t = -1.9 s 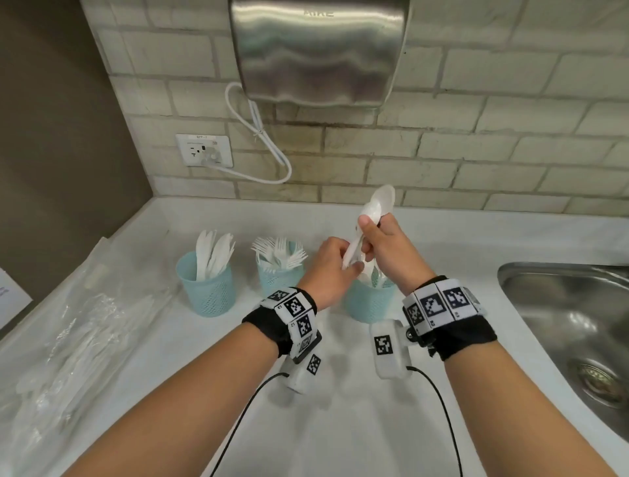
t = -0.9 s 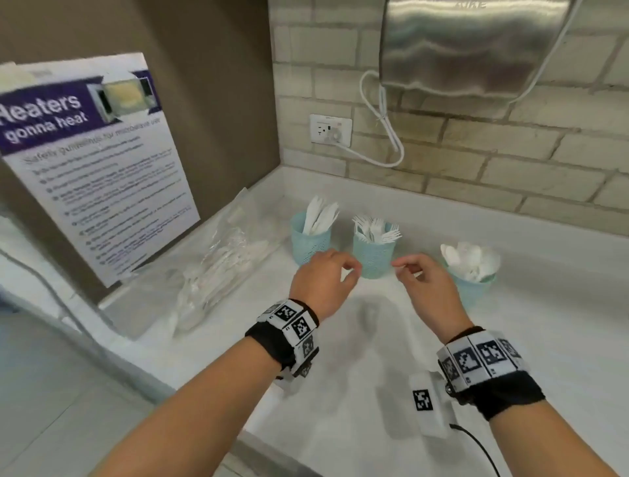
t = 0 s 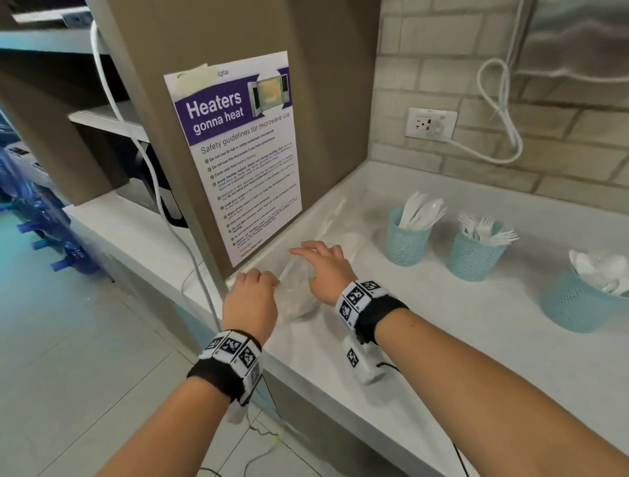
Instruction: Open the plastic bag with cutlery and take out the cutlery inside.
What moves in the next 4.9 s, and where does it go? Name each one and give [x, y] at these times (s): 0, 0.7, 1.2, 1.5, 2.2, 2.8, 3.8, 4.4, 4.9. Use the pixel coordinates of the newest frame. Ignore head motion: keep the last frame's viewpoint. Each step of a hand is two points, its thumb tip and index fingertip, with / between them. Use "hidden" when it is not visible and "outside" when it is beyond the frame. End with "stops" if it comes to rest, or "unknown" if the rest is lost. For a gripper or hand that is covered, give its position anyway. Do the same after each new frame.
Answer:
clear plastic cutlery bag: [307, 275] [353, 295] [476, 320] [500, 319] [448, 315] [444, 318] [451, 317] [452, 329] [449, 327]
left hand: [266, 291]/[274, 284] [293, 240]/[308, 243] [384, 274]/[396, 248] [375, 265]/[369, 243] [344, 252]/[364, 248] [370, 295]/[383, 254] [378, 282]/[375, 281] [395, 310]/[401, 276] [389, 319]/[402, 271]
right hand: [324, 278]/[290, 251] [392, 270]/[391, 266] [434, 297]/[431, 277] [382, 261]/[377, 257] [611, 308]/[599, 308] [547, 324]/[542, 296] [546, 322]/[572, 344] [532, 344]/[520, 310] [472, 317]/[481, 307]

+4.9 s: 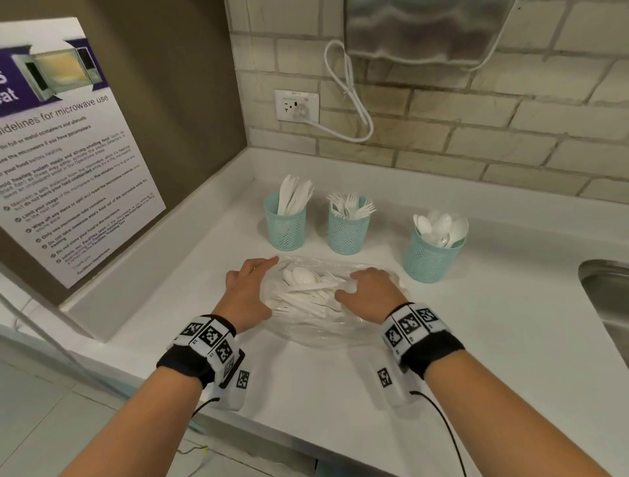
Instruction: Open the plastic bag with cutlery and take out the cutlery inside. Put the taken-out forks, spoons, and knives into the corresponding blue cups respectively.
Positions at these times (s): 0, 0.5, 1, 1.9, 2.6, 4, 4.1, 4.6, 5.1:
clear plastic cutlery bag: [324, 303] [322, 309] [316, 304] [319, 294] [306, 299] stops
bunch of mixed white cutlery: hidden [312, 287] [328, 271] [360, 251] [392, 229] [408, 254] [408, 258] [412, 244] [369, 214]
left hand: [266, 308]/[275, 257] [277, 299]/[289, 251] [272, 293]/[276, 250] [262, 292]/[265, 253] [350, 269]/[347, 245] [427, 281]/[409, 275] [430, 280]/[410, 274] [429, 269]/[426, 260] [401, 232]/[397, 223]
right hand: [338, 290]/[350, 278] [316, 306]/[333, 292] [329, 300]/[337, 269] [349, 269]/[361, 254] [372, 241]/[373, 247] [392, 233]/[392, 232] [402, 223]/[398, 225] [452, 193]/[431, 188] [395, 190]/[397, 197]

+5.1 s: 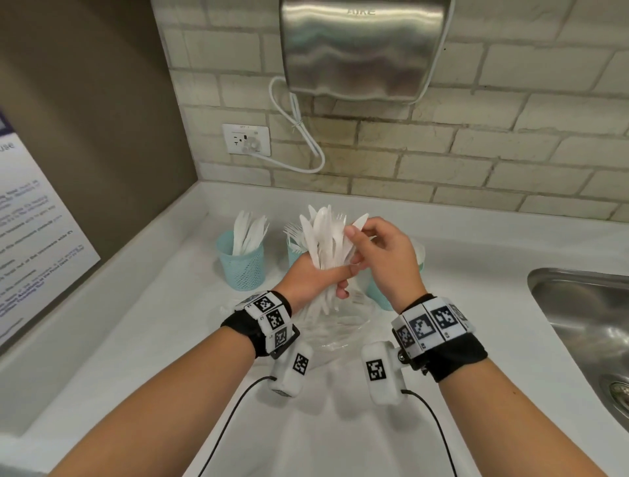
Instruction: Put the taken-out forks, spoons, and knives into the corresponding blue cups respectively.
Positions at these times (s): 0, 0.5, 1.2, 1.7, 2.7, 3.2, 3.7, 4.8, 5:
bunch of mixed white cutlery: [325, 251] [281, 240] [203, 219] [178, 220] [189, 208] [184, 211] [200, 220] [188, 218] [191, 219]
white plastic knife: [356, 229] [353, 155] [245, 184] [233, 236] hidden hidden hidden hidden hidden
white plastic knife: hidden hidden hidden hidden [188, 201] [212, 164] [235, 237] hidden hidden
left hand: [358, 268]/[354, 258] [305, 257]/[299, 248] [228, 217]/[232, 224] [200, 217]/[200, 220] [199, 211]/[209, 209] [203, 216]/[196, 204] [219, 227]/[211, 211] [208, 210]/[214, 223] [212, 211]/[224, 222]
right hand: [348, 227]/[351, 234] [351, 155]/[340, 175] [267, 157]/[257, 164] [242, 198]/[254, 198] [179, 207]/[189, 207] [224, 139]/[220, 140] [198, 169]/[198, 161] [225, 196]/[229, 216] [205, 189]/[203, 189]

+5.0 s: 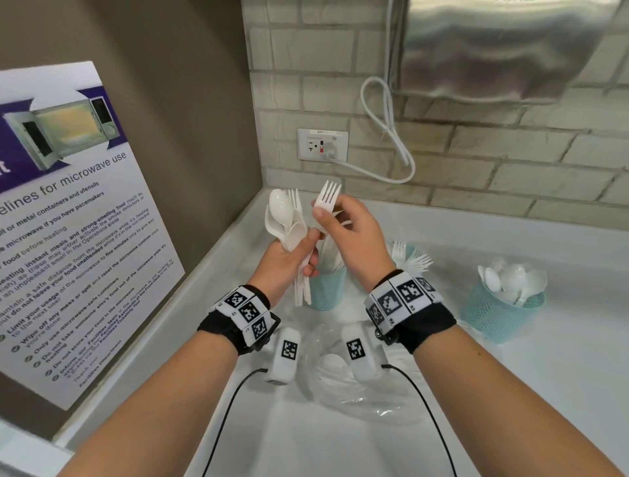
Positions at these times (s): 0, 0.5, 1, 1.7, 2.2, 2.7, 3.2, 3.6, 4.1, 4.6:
bunch of mixed white cutlery: [293, 236] [303, 240] [311, 241] [325, 244] [340, 243] [340, 241] [345, 242] [350, 238] [362, 231] [357, 228]
small bunch of white forks: [325, 205] [337, 228] [347, 221] [403, 209] [427, 202] [438, 224] [416, 240] [401, 258] hidden hidden
white plastic fork: hidden hidden hidden hidden hidden hidden hidden hidden [368, 221] [433, 217]
left hand: [318, 228]/[324, 240] [327, 243]/[334, 249] [335, 244]/[343, 248] [353, 250]/[364, 234] [368, 247]/[379, 237] [366, 244]/[373, 241] [367, 246]/[364, 244] [370, 240]/[368, 249] [372, 245]/[369, 230] [367, 238]/[365, 235]
right hand: [318, 204]/[314, 203] [318, 232]/[318, 243] [342, 222]/[343, 224] [411, 204]/[401, 200] [412, 199]/[411, 207] [428, 230]/[418, 227] [404, 240]/[405, 247] [394, 206]/[392, 205] [368, 224]/[375, 224] [441, 204]/[445, 204]

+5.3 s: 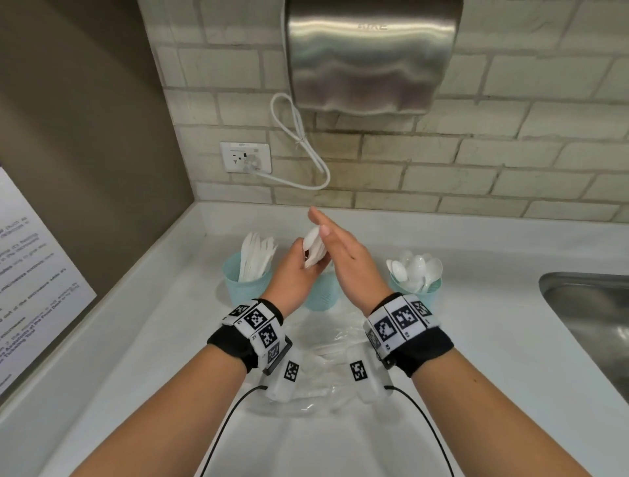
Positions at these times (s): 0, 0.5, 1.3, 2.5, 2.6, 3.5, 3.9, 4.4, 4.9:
clear plastic cutlery bag: [322, 372] [322, 372] [322, 372] [305, 368] [305, 367] [306, 358] [310, 351] [309, 346] [287, 353]
bunch of mixed white cutlery: [314, 248] [421, 234] [417, 274] hidden hidden hidden hidden hidden hidden
bunch of mixed white cutlery: hidden hidden hidden [299, 362] [296, 361] [318, 324] [352, 297] [357, 303] [358, 255]
left hand: [328, 250]/[326, 243] [439, 241]/[434, 235] [406, 296]/[404, 281] [259, 406]/[254, 332] [262, 404]/[255, 330] [261, 378]/[251, 319] [249, 375]/[244, 324] [250, 371]/[247, 322] [353, 339]/[336, 299]
right hand: [324, 229]/[311, 207] [408, 265]/[402, 258] [427, 265]/[444, 244] [320, 385]/[315, 346] [314, 387]/[313, 349] [323, 342]/[323, 334] [339, 317]/[346, 312] [354, 329]/[364, 321] [328, 277]/[312, 279]

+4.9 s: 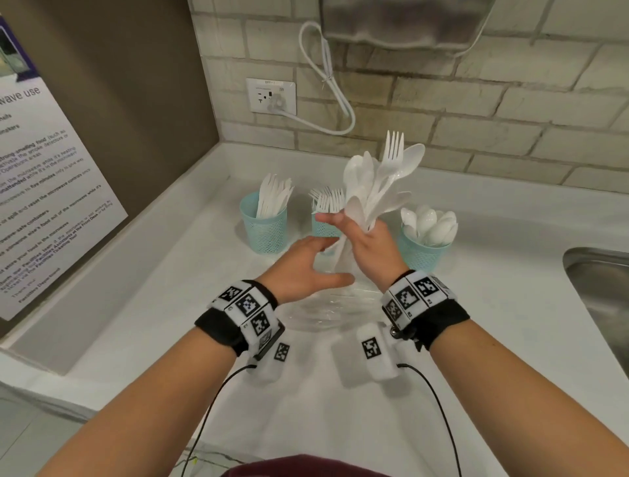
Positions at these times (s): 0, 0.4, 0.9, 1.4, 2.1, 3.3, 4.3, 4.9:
bunch of mixed white cutlery: [369, 197] [330, 205] [268, 220] [251, 230] [246, 235] [244, 217] [247, 210] [241, 209]
small bunch of white knives: hidden hidden hidden hidden hidden hidden [238, 170] [245, 124]
left hand: [354, 276]/[344, 241] [331, 251]/[333, 216] [286, 252]/[277, 226] [273, 258]/[262, 235] [264, 256]/[261, 237] [257, 235]/[250, 220] [265, 227]/[250, 204] [252, 223]/[243, 210]
right hand: [337, 215]/[322, 217] [300, 225]/[291, 210] [271, 166]/[255, 159] [233, 187]/[227, 180] [251, 183]/[231, 196] [252, 165]/[250, 165] [227, 154]/[238, 153] [233, 104]/[234, 111]

